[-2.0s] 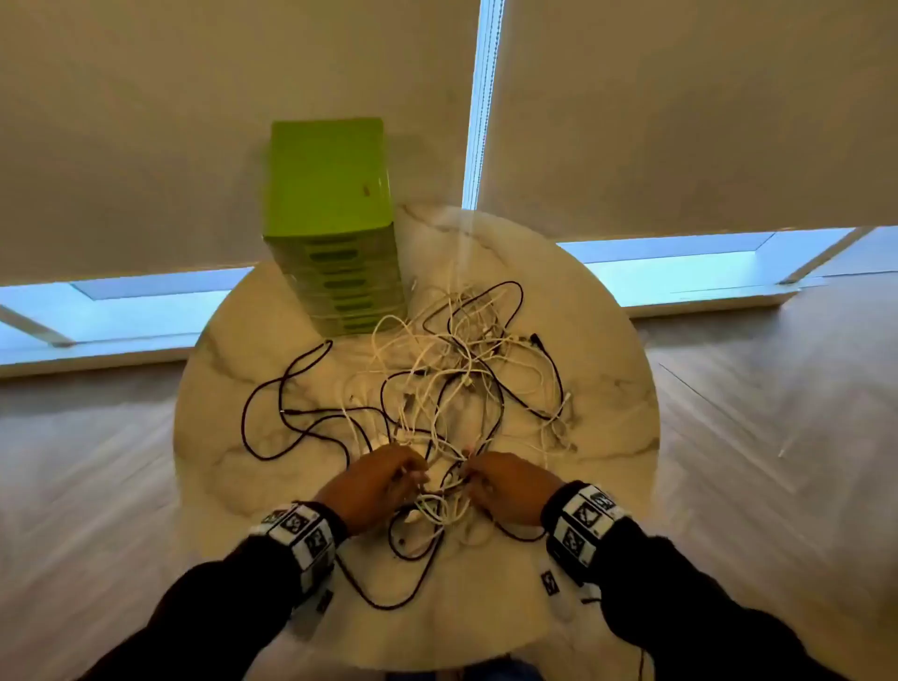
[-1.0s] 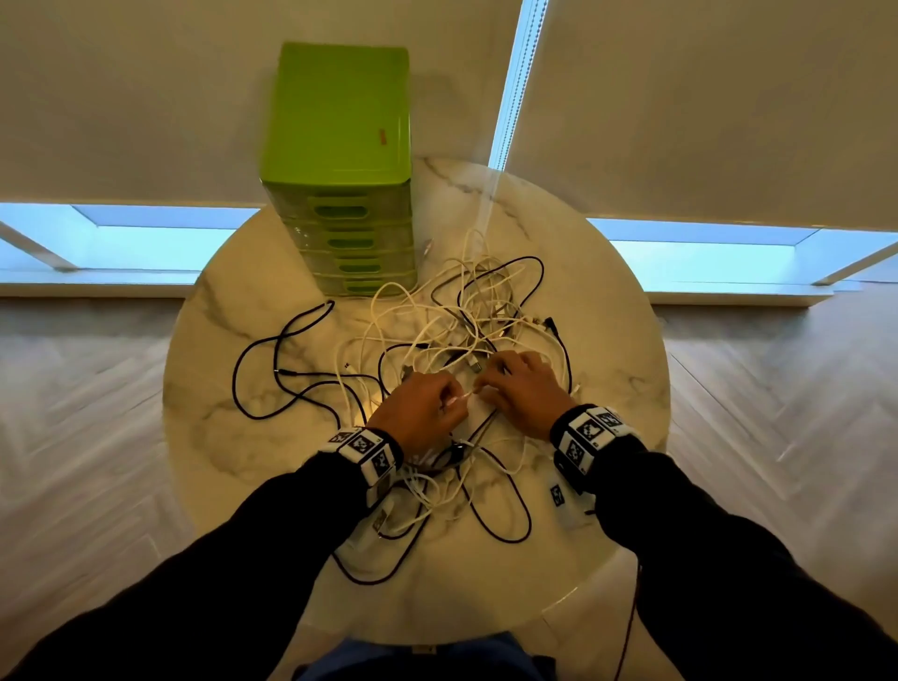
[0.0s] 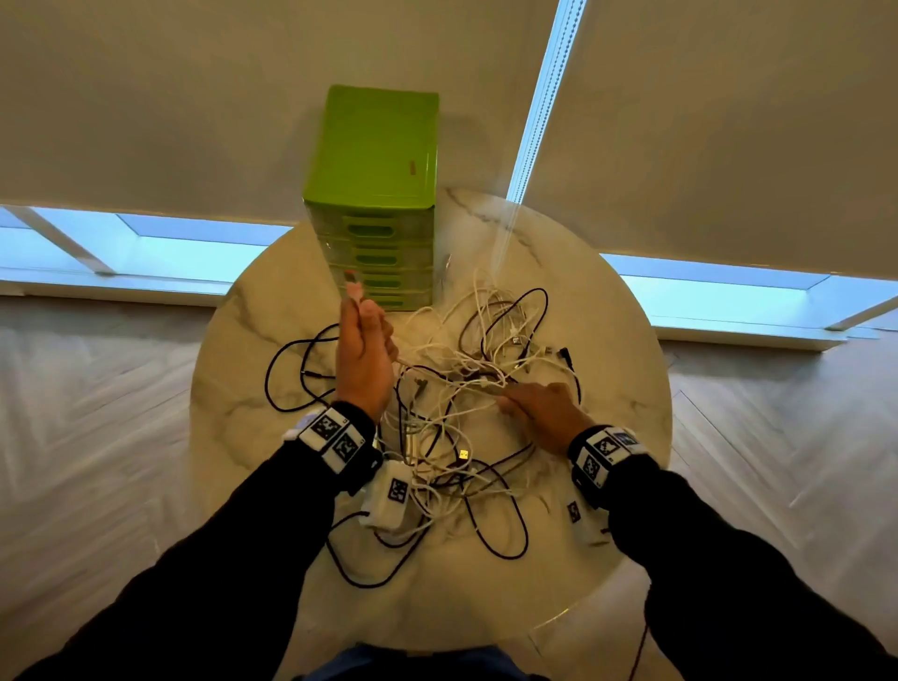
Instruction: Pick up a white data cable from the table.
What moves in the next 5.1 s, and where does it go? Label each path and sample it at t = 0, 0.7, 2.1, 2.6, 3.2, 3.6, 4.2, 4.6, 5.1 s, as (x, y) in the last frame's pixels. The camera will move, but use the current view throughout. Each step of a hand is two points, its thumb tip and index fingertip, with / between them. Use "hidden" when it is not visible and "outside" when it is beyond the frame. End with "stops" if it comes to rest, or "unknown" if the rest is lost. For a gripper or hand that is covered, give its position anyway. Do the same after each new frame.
bunch of white data cables: (435, 376) (473, 364) (448, 357) (448, 345) (584, 395) (651, 448) (572, 422) (545, 438) (539, 465)
left hand: (368, 304)/(387, 320) (451, 347)/(476, 373) (423, 297)/(430, 300) (412, 308)/(431, 317) (568, 337)/(593, 362) (632, 410)/(629, 441) (585, 383)/(583, 416) (547, 345)/(545, 374) (574, 375)/(572, 406)
right hand: (499, 398)/(498, 410) (499, 361)/(501, 378) (472, 380)/(477, 400) (491, 353)/(495, 372) (637, 456)/(629, 447) (664, 490)/(648, 504) (575, 443)/(575, 451) (580, 483)/(586, 448) (538, 475)/(524, 490)

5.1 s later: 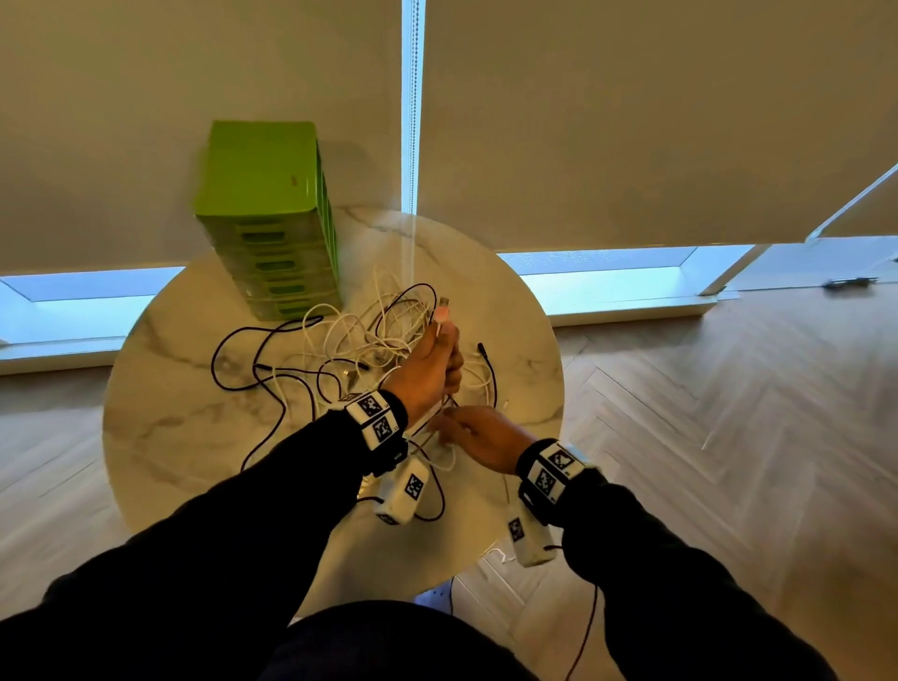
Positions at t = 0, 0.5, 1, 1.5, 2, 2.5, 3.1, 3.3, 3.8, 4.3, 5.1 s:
bunch of white data cables: (438, 404) (449, 424) (455, 362) (428, 352) (389, 354) (387, 369) (386, 352) (381, 352) (380, 361) (376, 349) (369, 347)
left hand: (449, 322)/(452, 347) (440, 357)/(444, 382) (437, 329)/(450, 336) (423, 345)/(431, 343) (359, 329)/(385, 333) (353, 319)/(364, 335) (383, 335)/(402, 370) (362, 315)/(392, 319) (316, 267)/(351, 278) (361, 313)/(389, 322) (341, 291)/(355, 297)
right hand: (440, 416)/(434, 435) (486, 454)/(497, 448) (470, 304)/(482, 312) (440, 328)/(443, 334) (405, 363)/(401, 380) (407, 386)/(413, 404) (398, 345)/(401, 359) (386, 364)/(383, 372) (435, 376)/(445, 395) (378, 342)/(365, 325) (402, 312)/(409, 328)

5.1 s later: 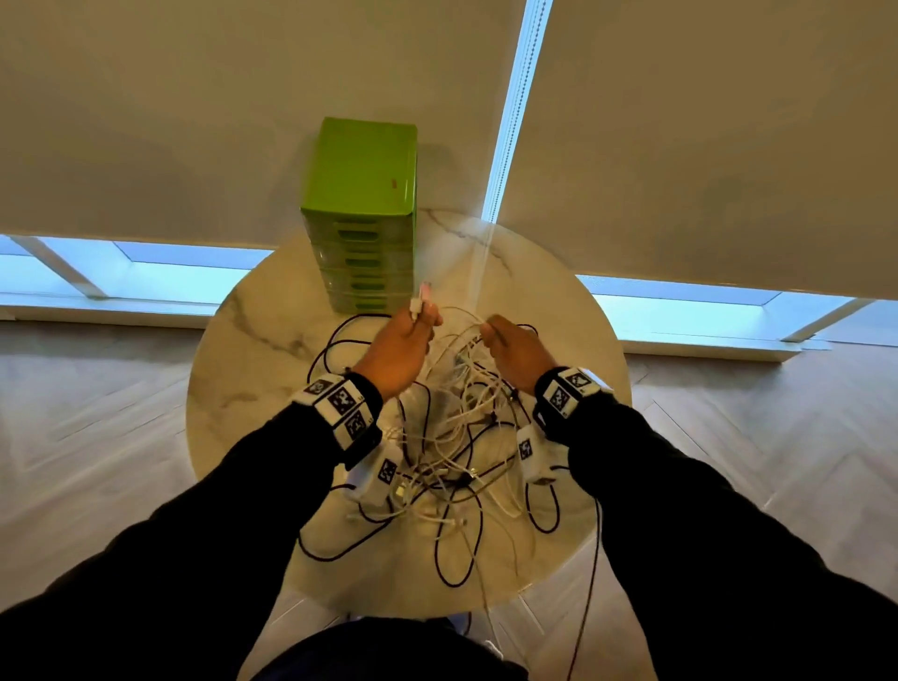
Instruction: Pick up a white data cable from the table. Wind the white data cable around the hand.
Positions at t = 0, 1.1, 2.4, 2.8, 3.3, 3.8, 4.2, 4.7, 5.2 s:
bunch of white data cables: (446, 358) (487, 378) (564, 431) (542, 406) (526, 414) (525, 404) (487, 431) (480, 399) (484, 392)
left hand: (431, 301)/(445, 309) (488, 307)/(489, 323) (576, 360)/(581, 389) (532, 332)/(545, 355) (541, 331)/(543, 360) (519, 324)/(516, 341) (500, 353)/(487, 346) (486, 359)/(488, 341) (496, 354)/(501, 349)
right hand: (481, 326)/(486, 343) (504, 390)/(502, 385) (584, 480)/(597, 422) (570, 417)/(567, 436) (499, 461)/(518, 395) (563, 414)/(569, 421) (491, 503)/(502, 502) (543, 381)/(543, 370) (565, 348)/(561, 353)

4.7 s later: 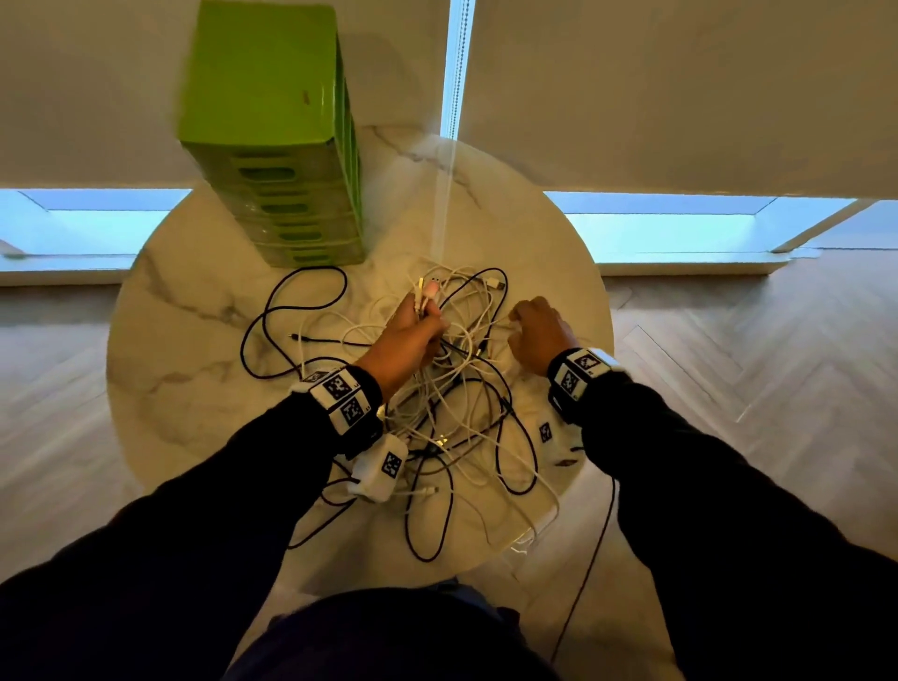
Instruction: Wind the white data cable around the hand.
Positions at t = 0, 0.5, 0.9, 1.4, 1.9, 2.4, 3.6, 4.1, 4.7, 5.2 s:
bunch of white data cables: (442, 362) (447, 353) (448, 360) (466, 348) (441, 337) (414, 335) (379, 340) (382, 317) (363, 343) (384, 359)
left hand: (443, 320)/(444, 300) (456, 313)/(461, 306) (462, 327)/(461, 328) (467, 308)/(471, 305) (451, 278)/(449, 273) (390, 258)/(409, 271) (305, 212)/(330, 220) (345, 238)/(362, 266) (296, 221)/(331, 226) (362, 271)/(387, 304)
right hand: (514, 334)/(514, 320) (539, 293)/(534, 299) (514, 331)/(522, 309) (550, 289)/(555, 287) (450, 314)/(472, 297) (458, 291)/(459, 309) (463, 295)/(474, 318) (398, 321)/(407, 346) (411, 286)/(428, 296) (381, 289)/(389, 298)

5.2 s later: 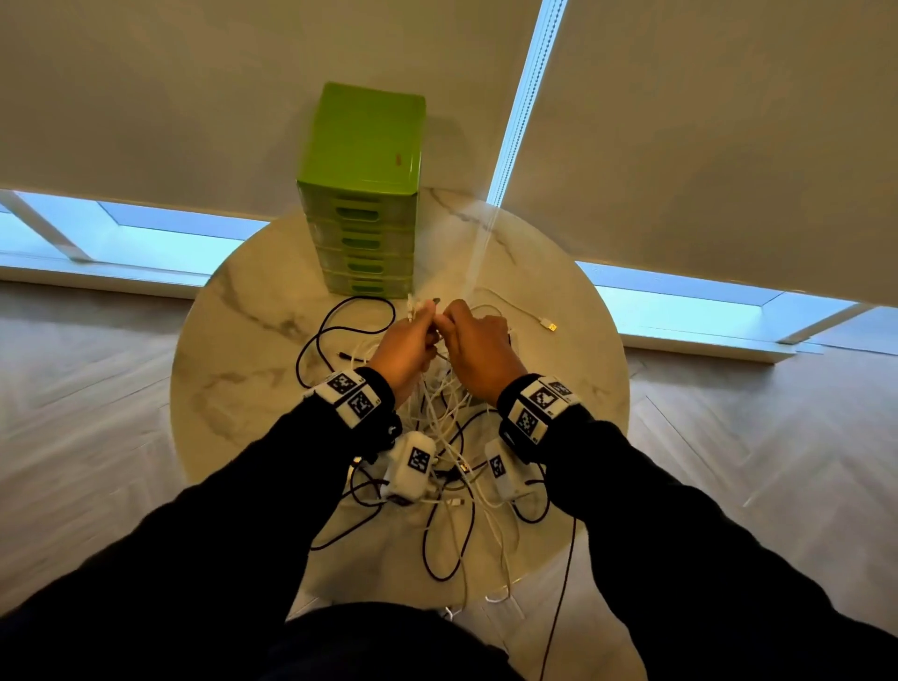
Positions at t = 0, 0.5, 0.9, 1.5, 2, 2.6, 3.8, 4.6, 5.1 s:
bunch of white data cables: (435, 376) (405, 362) (418, 358) (423, 364) (488, 393) (591, 431) (571, 441) (573, 435) (569, 427)
left hand: (428, 299)/(445, 329) (338, 241)/(359, 237) (397, 284)/(403, 271) (386, 272)/(386, 266) (511, 319)/(511, 292) (612, 378)/(623, 388) (602, 368)/(604, 399) (589, 351)/(590, 361) (566, 329)/(544, 359)
right hand: (442, 316)/(445, 325) (467, 368)/(477, 392) (458, 305)/(469, 328) (458, 366)/(468, 382) (486, 376)/(480, 367) (613, 483)/(639, 442) (591, 451)/(583, 427) (590, 494)/(613, 430) (572, 449)/(601, 479)

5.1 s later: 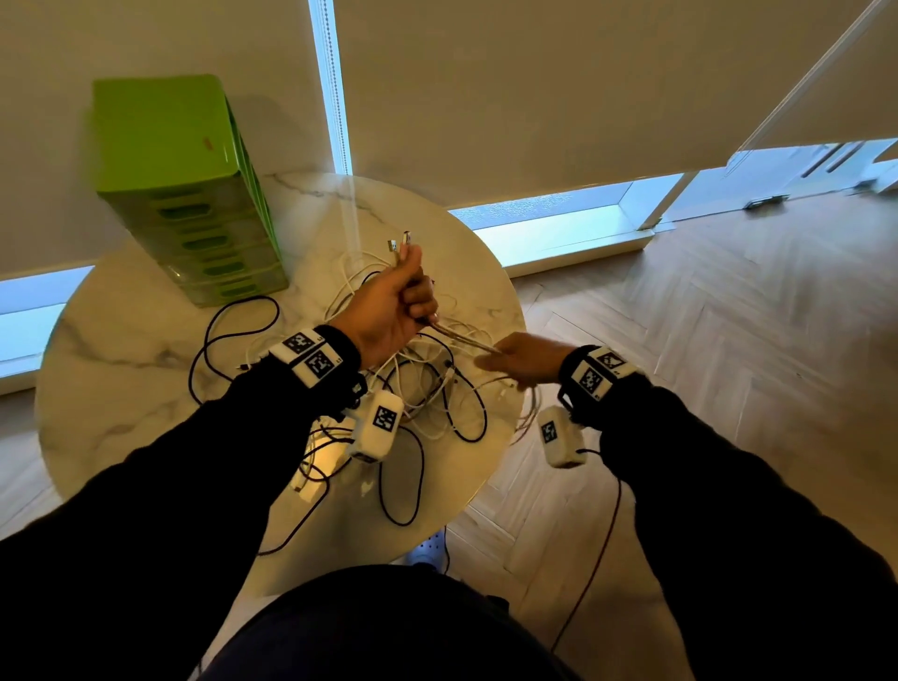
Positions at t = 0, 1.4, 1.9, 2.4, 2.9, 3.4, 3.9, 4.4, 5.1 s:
bunch of white data cables: (456, 338) (377, 346) (365, 347) (335, 327) (296, 372) (291, 365) (278, 351) (273, 354) (266, 339)
left hand: (418, 251)/(406, 283) (357, 262)/(352, 270) (343, 273)/(344, 278) (288, 276)/(285, 273) (265, 305)/(282, 317) (252, 302)/(261, 317) (237, 298)/(266, 311) (136, 264)/(164, 253) (192, 276)/(218, 276)
right hand: (470, 360)/(502, 375) (416, 287)/(421, 282) (420, 263)/(422, 256) (329, 161)/(339, 159) (274, 338)/(292, 322) (275, 316)/(281, 330) (269, 334)/(281, 344) (326, 353)/(347, 375) (274, 336)/(298, 365)

